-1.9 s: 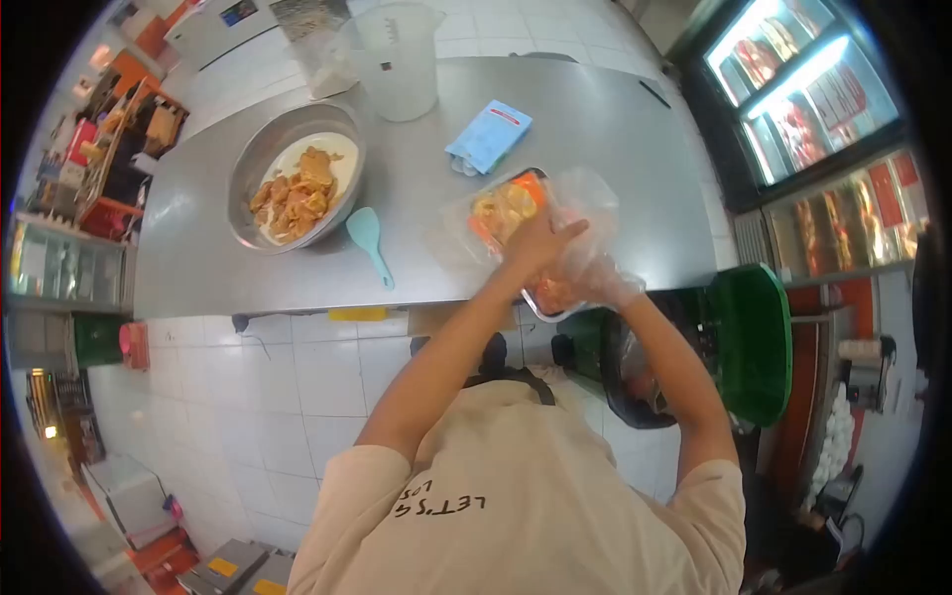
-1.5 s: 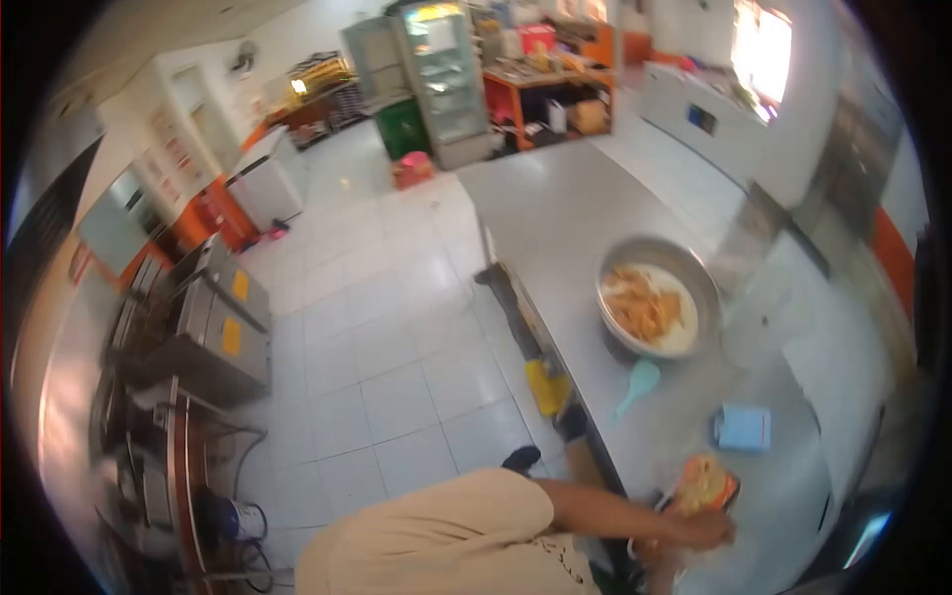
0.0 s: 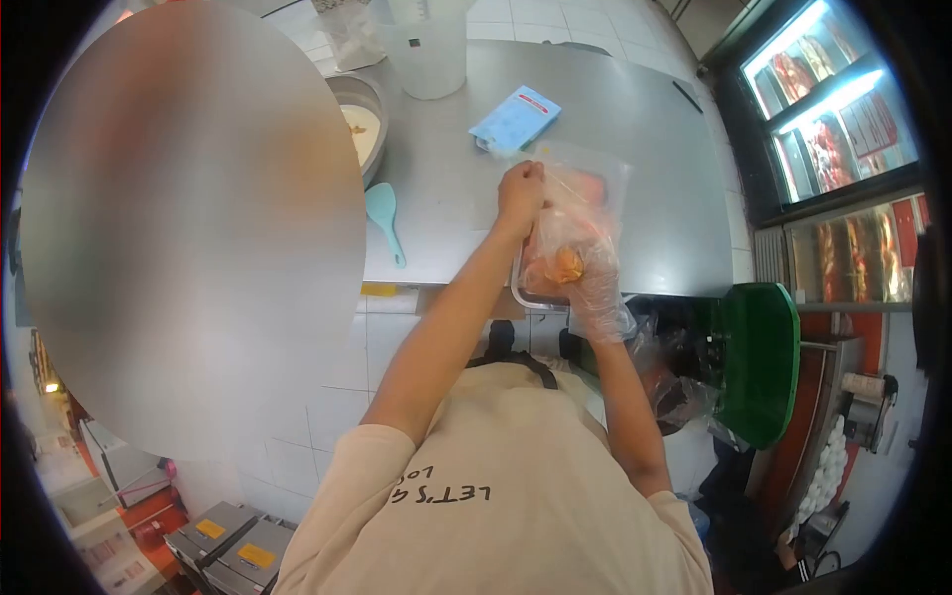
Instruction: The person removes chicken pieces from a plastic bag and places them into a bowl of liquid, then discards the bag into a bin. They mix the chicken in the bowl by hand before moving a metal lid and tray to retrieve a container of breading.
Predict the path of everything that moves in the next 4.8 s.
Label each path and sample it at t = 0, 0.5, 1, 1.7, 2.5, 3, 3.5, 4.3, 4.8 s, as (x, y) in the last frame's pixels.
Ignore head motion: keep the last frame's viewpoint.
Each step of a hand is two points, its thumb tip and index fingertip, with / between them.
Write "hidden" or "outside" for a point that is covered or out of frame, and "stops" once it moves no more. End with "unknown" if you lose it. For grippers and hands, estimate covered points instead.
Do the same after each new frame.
clear and orange plastic chicken bag: (573, 223) (527, 193) (323, 219) (323, 219) (589, 250) (597, 249) (561, 226) (510, 212) (664, 274)
handful of raw chicken pieces: (564, 266) (631, 252) (490, 118) (332, 148) (332, 148) (332, 148) (332, 148) hidden hidden
handful of raw chicken pieces: hidden hidden hidden hidden hidden hidden (625, 259) (288, 166) hidden
left hand: (541, 165)/(548, 176) (500, 178)/(505, 179) (320, 358)/(326, 358) (355, 429)/(359, 428) (457, 284)/(462, 285) (578, 242)/(559, 212) (478, 249)/(470, 235) (365, 438)/(366, 438) (391, 323)/(395, 322)
right hand: (561, 267)/(569, 250) (640, 236)/(638, 228) (426, 89)/(407, 91) (278, 119)/(294, 105) (557, 274)/(569, 266) (571, 281)/(579, 272) (631, 266)/(627, 246) (468, 230)/(487, 190) (652, 332)/(659, 338)

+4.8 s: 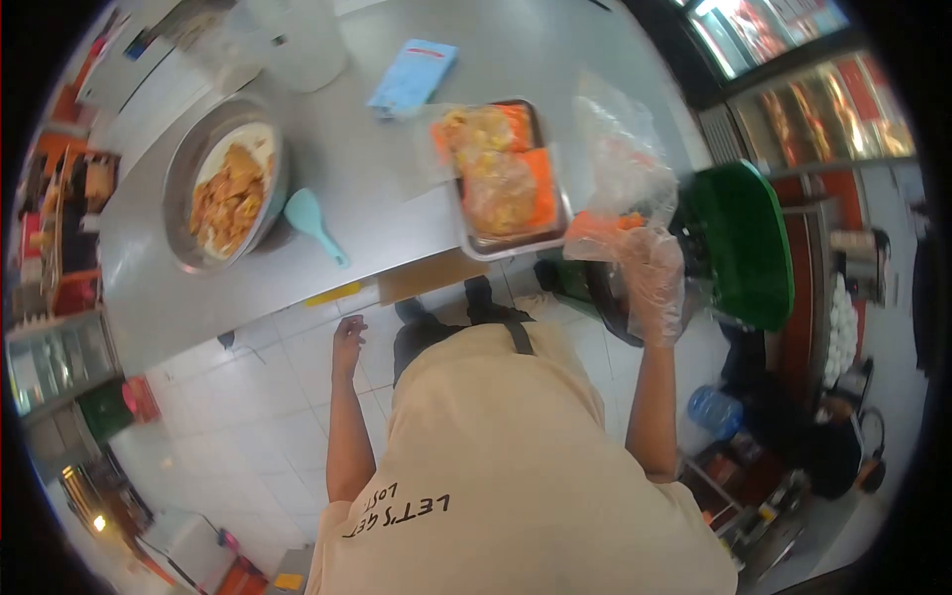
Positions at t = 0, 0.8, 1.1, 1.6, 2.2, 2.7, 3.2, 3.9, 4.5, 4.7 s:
clear and orange plastic chicken bag: (617, 181) (663, 253) (631, 267) (643, 232) (643, 232) (643, 232) hidden hidden hidden hidden
clear and orange plastic chicken bag: (476, 134) (476, 134) (476, 134) (476, 134) (465, 134) (466, 155) (484, 139) (459, 155) (461, 148) (450, 142)
left hand: (358, 323)/(363, 321) (383, 393)/(381, 391) (390, 374)/(388, 371) (403, 350)/(404, 346) (406, 340)/(405, 336) (472, 187)/(466, 176) (480, 182)/(481, 163) (376, 312)/(347, 290) (437, 418)/(422, 416) (414, 398)/(402, 393)
right hand: (624, 247)/(633, 251) (654, 260)/(680, 260) (613, 288)/(623, 288) (536, 182)/(538, 166) (473, 125)/(472, 122) (478, 145)/(480, 141) (489, 101)/(496, 94) (453, 156)/(446, 147) (457, 146)/(460, 147) (456, 151)/(458, 136)

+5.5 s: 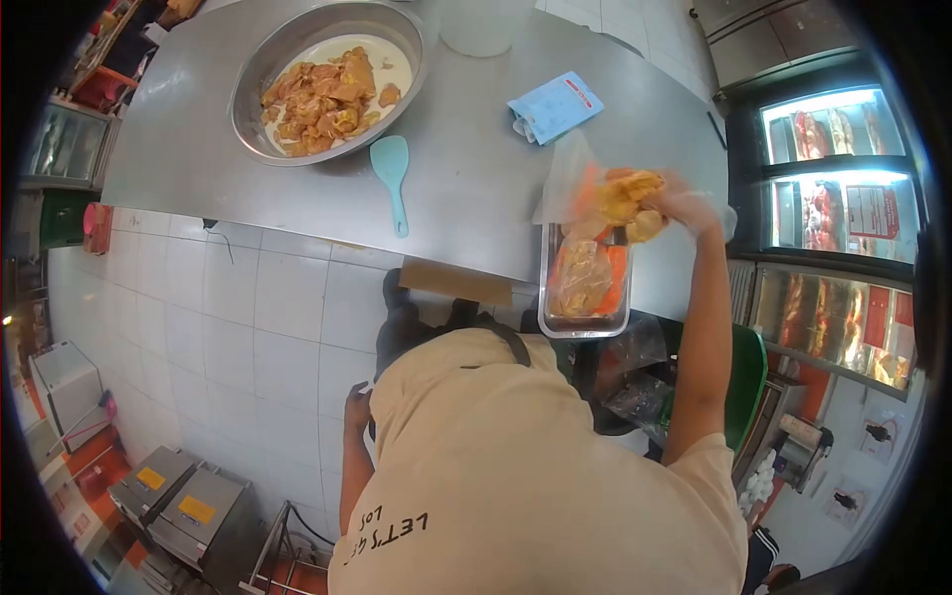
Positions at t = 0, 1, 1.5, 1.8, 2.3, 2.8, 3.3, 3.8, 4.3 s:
clear and orange plastic chicken bag: (583, 193) (543, 188) (507, 183) (571, 195) (586, 194) (607, 209) (577, 221) (551, 215) (552, 208)
rectangular steel tray: (586, 265) (586, 265) (586, 265) (586, 265) (586, 265) (581, 271) (581, 278) (571, 290) (582, 281)
handful of raw chicken pieces: (631, 202) (344, 34) (348, 93) (348, 93) hidden hidden hidden hidden hidden
left hand: (371, 391)/(367, 383) (303, 403)/(302, 397) (303, 368)/(302, 361) (326, 362)/(324, 353) (370, 365)/(368, 355) (381, 398)/(377, 391) (461, 288)/(457, 278) (497, 235)/(492, 257) (508, 213)/(492, 235)
right hand: (645, 200)/(643, 183) (290, 36)/(308, 42) (414, 19)/(409, 3) (579, 191)/(582, 189) (586, 202)/(595, 200) (600, 213)/(602, 217) (578, 228)/(585, 226) (567, 232)/(572, 230) (571, 230)/(566, 223)

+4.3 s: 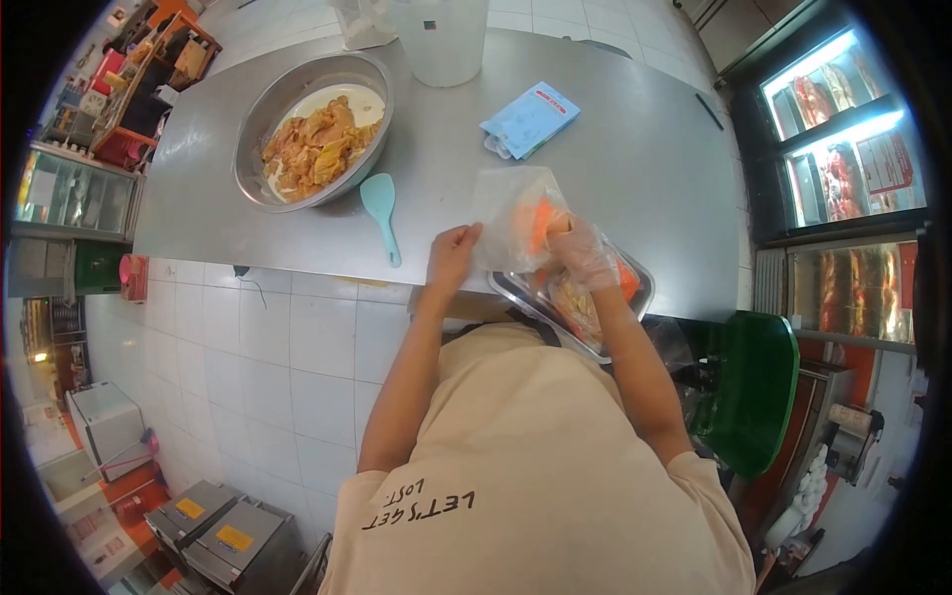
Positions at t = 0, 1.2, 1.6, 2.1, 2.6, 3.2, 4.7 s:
clear and orange plastic chicken bag: (524, 217) (480, 222) (497, 209) (522, 229) (508, 230) (501, 234) (468, 215)
rectangular steel tray: (573, 289) (575, 259) stops
handful of raw chicken pieces: (553, 225) (343, 112) (320, 125) hidden hidden hidden hidden
left hand: (482, 230)/(472, 253) (467, 234)/(453, 259) (458, 212)/(446, 240) (480, 231)/(463, 253) (472, 223)/(457, 246) (461, 221)/(448, 242) (440, 220)/(429, 244)
right hand: (551, 237)/(547, 232) (394, 102)/(399, 72) (545, 217)/(550, 219) (529, 267)/(530, 232) (537, 256)/(542, 259) (517, 266)/(522, 259) (506, 197)/(505, 188)

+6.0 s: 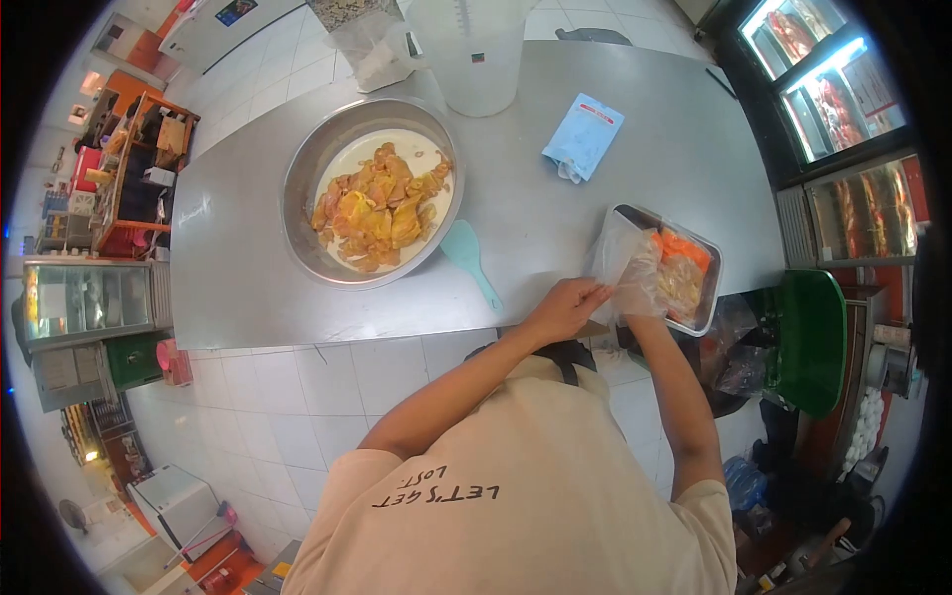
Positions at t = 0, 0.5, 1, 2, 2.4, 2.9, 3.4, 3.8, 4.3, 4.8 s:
clear and orange plastic chicken bag: (625, 268) (626, 260) (614, 265) (614, 268) (609, 248) (590, 265) (580, 276) (575, 280) (636, 269) (798, 336)
handful of raw chicken pieces: hidden hidden hidden (629, 261) (640, 261) (662, 264) (565, 168) (357, 219) stops
left hand: (610, 289)/(589, 308) (609, 286)/(592, 301) (592, 286)/(576, 304) (597, 253)/(580, 264) (586, 227)/(576, 240) (567, 249)/(563, 267) (558, 257)/(561, 267) (548, 260)/(553, 271) (627, 229)/(635, 246) (703, 250)/(715, 260)
right hand: (617, 282)/(622, 270) (632, 276)/(636, 264) (625, 266)/(625, 251) (638, 267)/(636, 257) (648, 276)/(652, 265) (681, 264)/(676, 249) (588, 159)/(558, 147) (538, 220)/(545, 172) (648, 313)/(652, 287) (800, 367)/(800, 362)

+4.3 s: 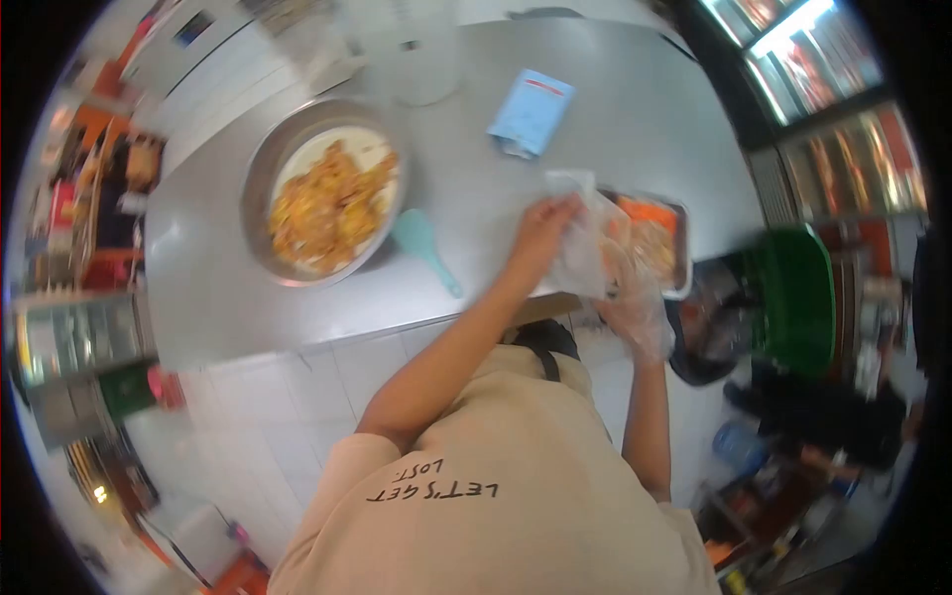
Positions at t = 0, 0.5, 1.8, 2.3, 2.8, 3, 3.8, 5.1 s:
clear and orange plastic chicken bag: (592, 238) (780, 293) (720, 336) stops
clear and orange plastic chicken bag: (650, 241) (650, 241) (648, 240) (651, 241) (646, 239) (660, 238) (650, 222) (646, 221)
left hand: (572, 195)/(584, 212) (653, 205)/(672, 217) (718, 293)/(708, 229) (623, 281)/(620, 261) (624, 268)/(615, 257) (660, 256)/(643, 252) (637, 186)/(639, 185) (665, 204)/(629, 210)
right hand: (609, 283)/(610, 255) (787, 326)/(787, 322) (662, 270)/(685, 254) (661, 279)/(672, 278) (679, 276)/(681, 272) (703, 284)/(706, 268) (700, 208)/(693, 205) (666, 210)/(666, 196)

